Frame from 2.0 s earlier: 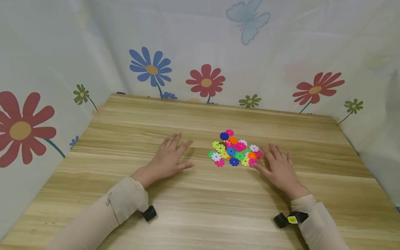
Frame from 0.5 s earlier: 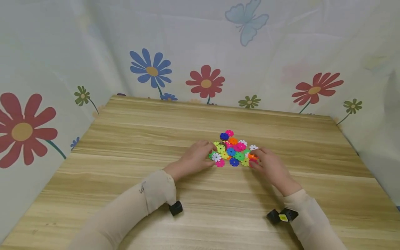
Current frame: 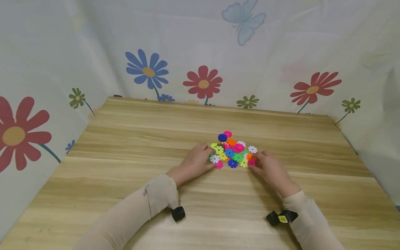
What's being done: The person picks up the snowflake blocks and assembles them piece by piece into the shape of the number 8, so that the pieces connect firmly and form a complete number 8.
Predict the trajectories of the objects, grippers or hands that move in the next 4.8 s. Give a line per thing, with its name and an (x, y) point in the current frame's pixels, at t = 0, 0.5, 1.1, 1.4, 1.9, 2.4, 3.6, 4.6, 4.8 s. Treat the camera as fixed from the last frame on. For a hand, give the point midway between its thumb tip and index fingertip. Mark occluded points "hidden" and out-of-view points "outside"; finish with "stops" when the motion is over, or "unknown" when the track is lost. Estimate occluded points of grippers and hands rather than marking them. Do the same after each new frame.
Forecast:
white snowflake block: (214, 159) (214, 159) (217, 160) (218, 161) (221, 164) (222, 166) (215, 162) (208, 160) (209, 160)
pink snowflake block: (252, 162) (252, 161) (250, 161) (243, 163) (233, 166) (230, 167) (222, 162) (215, 159) (215, 159)
left hand: (212, 158) (211, 158) (214, 159) (216, 161) (218, 164) (219, 166) (218, 162) (212, 158) (212, 159)
right hand: (246, 162) (245, 162) (244, 161) (240, 162) (230, 166) (227, 168) (228, 164) stops

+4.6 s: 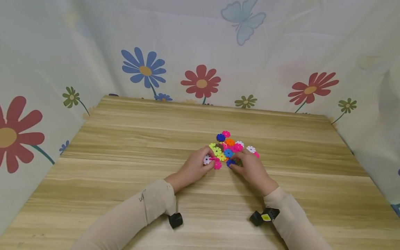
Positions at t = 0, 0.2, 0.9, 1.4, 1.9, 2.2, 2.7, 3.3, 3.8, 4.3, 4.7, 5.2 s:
dark blue snowflake block: (231, 163) (230, 163) (229, 164) (226, 164) (225, 165) (224, 165) (222, 163) (221, 163) (221, 163) (219, 161) (218, 160) (216, 159)
green snowflake block: (236, 158) (236, 158) (236, 158) (236, 158) (236, 158) (236, 158) (236, 158) (236, 158) (236, 162) (235, 163) (233, 161) (227, 162)
left hand: (211, 159) (211, 159) (211, 160) (213, 161) (215, 160) (217, 160) (219, 163) (217, 163) (217, 163) (217, 161) (216, 160) (215, 158)
right hand: (226, 163) (225, 164) (224, 162) (221, 160) (220, 162) (219, 161) (222, 158) (235, 154) (231, 161) (232, 161) (230, 161) (224, 162)

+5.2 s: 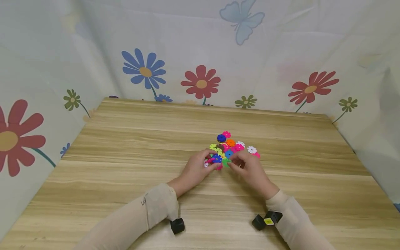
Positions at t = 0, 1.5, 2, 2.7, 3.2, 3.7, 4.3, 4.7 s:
dark blue snowflake block: (216, 159) (214, 163) (210, 161) stops
green snowflake block: (226, 162) (222, 164) (218, 160) (218, 160) (219, 160) (219, 161) stops
orange snowflake block: (251, 156) (251, 156) (251, 156) (252, 156) (252, 157) (251, 157) (236, 159) (229, 163)
right hand: (224, 162) (220, 164) (229, 157) (244, 156) (245, 156) (245, 155) (232, 159) (225, 160)

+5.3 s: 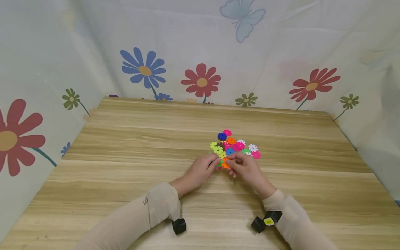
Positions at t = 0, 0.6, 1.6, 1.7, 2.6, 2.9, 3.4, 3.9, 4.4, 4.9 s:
white snowflake block: hidden (204, 179) (200, 176) (200, 176) hidden hidden hidden (201, 180) (197, 188) (196, 186)
dark blue snowflake block: (209, 161) (208, 161) (204, 157) (204, 157) (204, 157) (204, 159) (205, 161) (206, 164) (203, 173) (201, 173)
green snowflake block: (221, 163) hidden hidden hidden (207, 155) (207, 156) (209, 157) hidden hidden hidden
orange snowflake block: (226, 164) (224, 158) (219, 153) (219, 153) (215, 154) (215, 155) (215, 155) (215, 154) (211, 159) (207, 156)
pink snowflake block: (219, 166) (219, 166) (220, 164) (220, 164) (224, 158) (223, 158) (222, 156) (223, 154) (218, 159) (214, 157)
left hand: (216, 163) (218, 154) (214, 150) (214, 150) (213, 153) (214, 154) (213, 154) (213, 151) (214, 155) (212, 156)

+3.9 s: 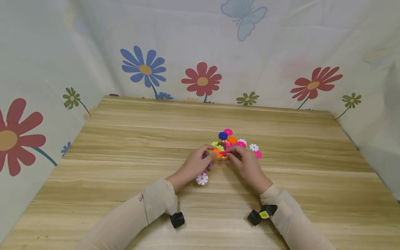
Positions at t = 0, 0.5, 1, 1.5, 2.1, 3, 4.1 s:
white snowflake block: (202, 179) (198, 188) (197, 186) (197, 186) (197, 187) (197, 188) (213, 193)
pink snowflake block: hidden (199, 181) (197, 180) (198, 179) (198, 180) (198, 181) (209, 185)
dark blue snowflake block: (207, 163) (204, 173) (202, 173) (202, 172) (202, 174) (201, 174) (205, 177)
orange snowflake block: (216, 153) (212, 159) (208, 155) (208, 156) (207, 156) stops
pink snowflake block: (224, 153) (219, 159) (215, 157) (215, 156) (215, 156) (219, 158) hidden
light blue snowflake block: (231, 151) (231, 151) (231, 151) (231, 151) (232, 154) (227, 159) (221, 153)
right hand: (220, 154) (216, 159) (224, 154) (230, 151) (226, 153) (222, 155) (223, 151)

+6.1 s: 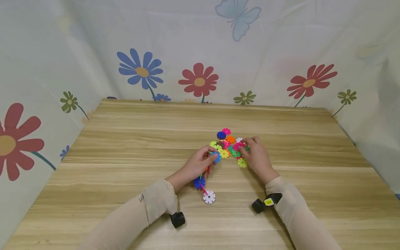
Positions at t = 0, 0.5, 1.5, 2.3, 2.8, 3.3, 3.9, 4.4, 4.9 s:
white snowflake block: (209, 197) (209, 198) (207, 197) (210, 200) (221, 199) stops
pink snowflake block: (204, 190) (204, 190) (202, 189) (206, 193) (214, 194) (211, 192) stops
dark blue snowflake block: (199, 183) (199, 182) (198, 182) (200, 185) (207, 188) (204, 187) stops
light blue snowflake block: (216, 158) (215, 156) (215, 156) (214, 158) (212, 157) (208, 154) stops
pink snowflake block: (239, 147) (237, 148) (231, 151) (222, 156) (221, 154) (216, 154) (215, 153) (216, 156) (216, 156)
right hand: (235, 145) (235, 148) (225, 152) (217, 159) (218, 154) (224, 150) (229, 151) (231, 151) (232, 150)

